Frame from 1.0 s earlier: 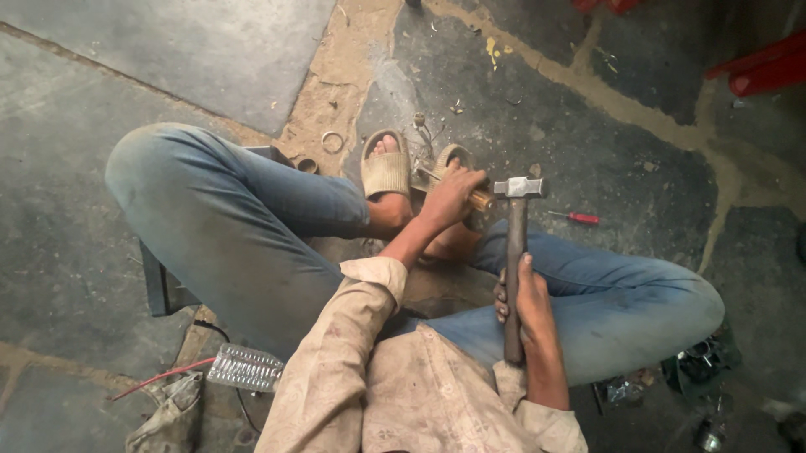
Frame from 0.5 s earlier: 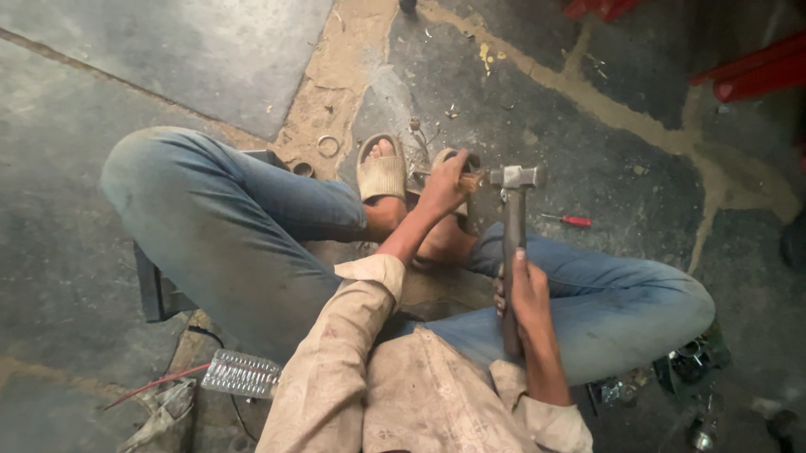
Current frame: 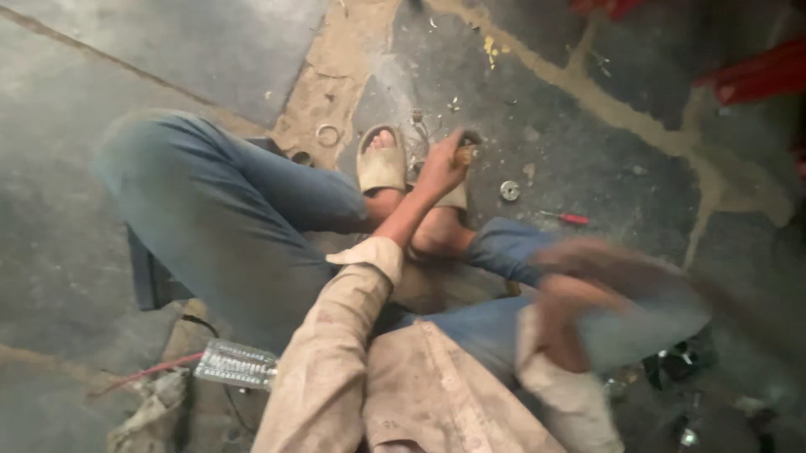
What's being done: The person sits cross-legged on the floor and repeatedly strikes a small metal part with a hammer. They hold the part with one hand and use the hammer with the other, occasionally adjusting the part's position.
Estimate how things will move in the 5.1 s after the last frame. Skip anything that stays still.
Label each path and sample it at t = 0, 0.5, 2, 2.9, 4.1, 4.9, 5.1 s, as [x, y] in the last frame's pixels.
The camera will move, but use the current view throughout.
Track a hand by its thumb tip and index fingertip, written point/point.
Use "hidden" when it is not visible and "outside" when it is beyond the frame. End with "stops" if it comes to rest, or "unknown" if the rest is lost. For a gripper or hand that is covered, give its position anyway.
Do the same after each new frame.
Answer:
steel hammer with dark handle: [617, 271] [525, 215] [587, 202] [514, 203] [514, 208] [513, 199] [509, 206]
screwdriver with amber handle: [458, 156] [464, 174] [464, 170] [450, 161] [458, 173] [453, 166] [454, 166]
left hand: [467, 155]/[466, 135] [473, 176]/[478, 148] [472, 173]/[475, 151] [463, 157]/[462, 142] [469, 173]/[466, 143] [466, 162]/[467, 147] [468, 160]/[466, 146]
right hand: [556, 259]/[549, 275] [534, 243]/[509, 266] [588, 235]/[550, 253] [508, 240]/[505, 252] stops

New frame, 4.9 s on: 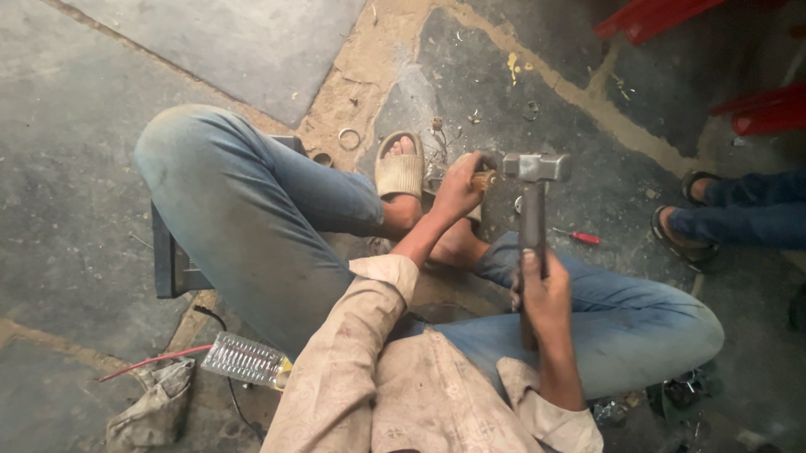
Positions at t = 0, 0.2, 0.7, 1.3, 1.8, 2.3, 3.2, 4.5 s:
steel hammer with dark handle: [533, 216] [527, 223] [536, 221] [539, 214] [533, 216] [518, 206] [540, 240] [539, 226]
left hand: [485, 176]/[487, 162] [487, 174]/[487, 161] [491, 174]/[489, 163] [488, 169]/[485, 158] [490, 168]/[484, 159] [483, 171]/[480, 156] [492, 195]/[496, 163] [492, 186]/[488, 164]
right hand: [529, 253]/[520, 263] [525, 256]/[516, 267] [531, 254]/[521, 266] [535, 248]/[525, 260] [530, 253]/[520, 259] [519, 246]/[524, 249] [545, 273]/[525, 291] [540, 260]/[526, 279]

